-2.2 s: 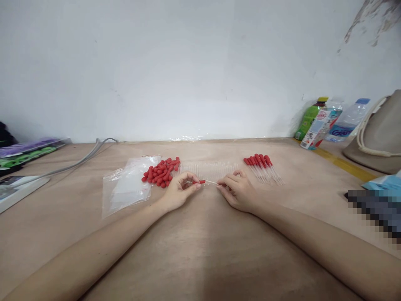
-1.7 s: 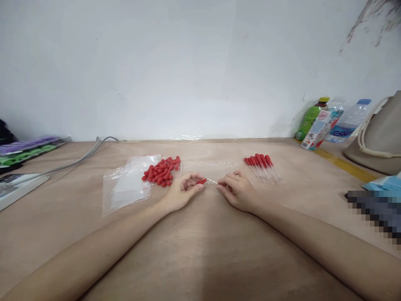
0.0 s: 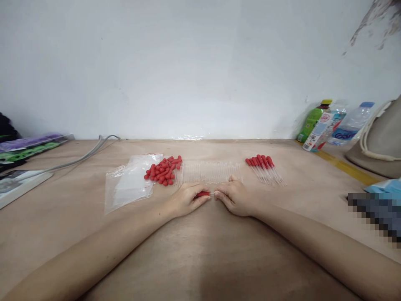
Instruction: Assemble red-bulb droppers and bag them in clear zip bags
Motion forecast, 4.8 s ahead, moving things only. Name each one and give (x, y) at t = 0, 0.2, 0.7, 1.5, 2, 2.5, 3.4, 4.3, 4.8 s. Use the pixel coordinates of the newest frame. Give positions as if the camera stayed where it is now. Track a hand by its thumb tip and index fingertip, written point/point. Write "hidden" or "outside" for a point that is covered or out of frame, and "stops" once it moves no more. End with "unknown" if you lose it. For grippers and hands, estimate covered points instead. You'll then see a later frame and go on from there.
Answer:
red rubber bulb: hidden hidden hidden hidden (178, 155) (173, 149) (198, 182) (202, 190) (200, 188)
clear glass dropper tube: hidden hidden hidden hidden (235, 173) (226, 173) (213, 185) (213, 190) (214, 189)
left hand: (209, 197)/(212, 194) (208, 194)/(209, 181) (204, 193)/(209, 183) (203, 188)/(204, 186) (180, 159)/(180, 159) (178, 150)/(177, 149) (203, 184)/(200, 181) (207, 192)/(210, 190) (206, 191)/(207, 189)
right hand: (216, 193)/(218, 200) (224, 185)/(224, 189) (263, 164)/(262, 165) (242, 171)/(247, 178) (236, 170)/(238, 172) (229, 177)/(226, 173) (218, 188)/(213, 186) (218, 190)/(212, 189) (222, 188)/(219, 190)

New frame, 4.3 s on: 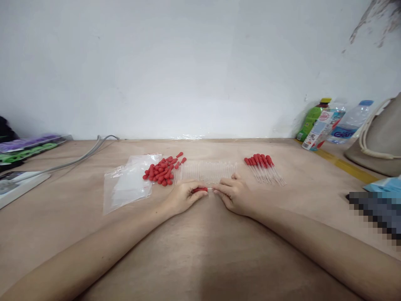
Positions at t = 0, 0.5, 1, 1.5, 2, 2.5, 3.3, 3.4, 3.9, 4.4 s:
red rubber bulb: (201, 190) (199, 188) (199, 191) (212, 179) hidden hidden hidden hidden hidden hidden
clear glass dropper tube: (212, 190) (213, 189) (213, 190) (224, 184) hidden hidden hidden hidden hidden hidden
red rubber bulb: (184, 161) (184, 161) (184, 161) (184, 161) (184, 161) (184, 161) (190, 146) (191, 152) (198, 188) (198, 183)
clear glass dropper tube: hidden hidden hidden hidden hidden hidden (237, 183) (237, 183) (239, 178) (222, 175)
left hand: (206, 192)/(209, 190) (205, 191)/(206, 189) (206, 193)/(208, 192) (204, 193)/(205, 175) (203, 193)/(207, 190) (192, 173)/(191, 173) (192, 148)/(194, 143) (196, 156)/(201, 152) (203, 191)/(196, 189) (200, 186)/(204, 183)
right hand: (217, 190)/(211, 189) (221, 188)/(219, 190) (217, 189)/(219, 195) (229, 184)/(234, 190) (254, 166)/(261, 173) (233, 173)/(239, 177) (240, 174)/(239, 170) (239, 175)/(239, 170) (239, 179)/(243, 186) (226, 178)/(225, 179)

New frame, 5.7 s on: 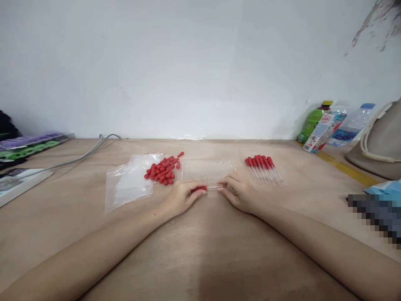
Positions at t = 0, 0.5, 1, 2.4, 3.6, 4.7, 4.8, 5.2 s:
red rubber bulb: (180, 155) (180, 155) (180, 155) (180, 155) (180, 155) hidden hidden (197, 174)
clear glass dropper tube: hidden hidden hidden hidden hidden (236, 172) (235, 171) (224, 176)
left hand: (205, 191)/(209, 185) (206, 196)/(208, 181) (206, 197)/(210, 183) (207, 198)/(212, 181) (204, 194)/(198, 195) (192, 154)/(187, 153) unknown
right hand: (222, 189)/(219, 188) (221, 192)/(219, 195) (218, 192)/(221, 201) (215, 194)/(217, 203) (254, 165)/(260, 174) (239, 175)/(243, 179) (238, 174)/(242, 179) (228, 179)/(227, 179)

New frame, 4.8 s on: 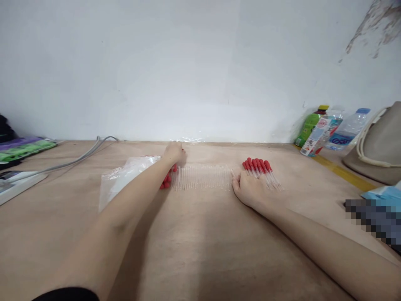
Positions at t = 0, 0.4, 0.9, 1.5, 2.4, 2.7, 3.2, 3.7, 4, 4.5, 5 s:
red rubber bulb: hidden (194, 178) (198, 189) (201, 195) (199, 195) (200, 197) (200, 200) (201, 194) (227, 163) (243, 164) (243, 166)
clear glass dropper tube: (233, 175) (221, 180) (213, 189) (212, 195) (212, 195) (212, 197) (211, 200) (211, 196) (234, 170) hidden hidden
right hand: (236, 178)/(240, 183) (225, 183)/(224, 183) (220, 194)/(215, 192) (218, 196)/(212, 195) (219, 197)/(216, 197) (219, 196)/(215, 199) (215, 199)/(215, 205) (216, 197)/(216, 202) (236, 172)/(238, 179) (247, 170)/(252, 178) (244, 170)/(249, 178)

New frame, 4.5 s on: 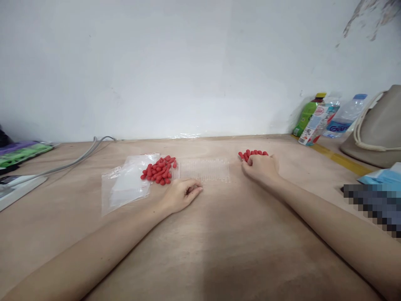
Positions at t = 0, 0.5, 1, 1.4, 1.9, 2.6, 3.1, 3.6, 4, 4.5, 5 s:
red rubber bulb: hidden hidden (173, 164) (173, 161) (184, 157) (199, 185) (201, 183) (202, 189) stops
clear glass dropper tube: hidden hidden (227, 171) (227, 168) (227, 167) (215, 184) (214, 187) (214, 189) (215, 187) (214, 190) (212, 190)
left hand: (200, 189)/(202, 188) (201, 189)/(201, 190) (200, 187)/(197, 190) (178, 161)/(171, 163) (184, 162)/(180, 163) (203, 186)/(205, 185) (203, 185)/(205, 186) (206, 191)/(208, 192) (205, 191)/(208, 186) (207, 194)/(208, 179) (206, 194)/(208, 180)
right hand: (245, 162)/(250, 170) (242, 162)/(247, 169) (230, 167)/(234, 174) (229, 166)/(233, 174) (231, 171)/(229, 170) (222, 189)/(218, 187) (220, 190)/(215, 189) (219, 190)/(215, 191) (222, 189)/(217, 188) (220, 189)/(219, 193) (217, 189)/(219, 197)

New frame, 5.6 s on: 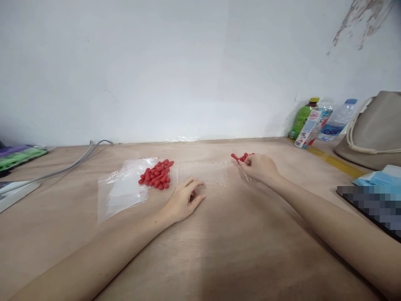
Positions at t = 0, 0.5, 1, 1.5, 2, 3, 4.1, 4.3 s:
red rubber bulb: hidden hidden hidden hidden (159, 166) (197, 191) (201, 195) (200, 194)
clear glass dropper tube: hidden hidden (226, 173) (225, 162) (225, 174) (216, 189) (214, 195) (213, 194)
left hand: (203, 195)/(206, 185) (203, 196)/(206, 192) (203, 196)/(206, 195) (200, 191)/(201, 189) (161, 168)/(158, 172) (200, 191)/(203, 191) (205, 197)/(207, 195) (205, 198)/(207, 185)
right hand: (240, 163)/(246, 173) (245, 166)/(248, 171) (229, 166)/(233, 171) (228, 166)/(230, 169) (231, 179)/(230, 179) (223, 191)/(220, 191) (221, 195)/(217, 198) (220, 195)/(218, 199)

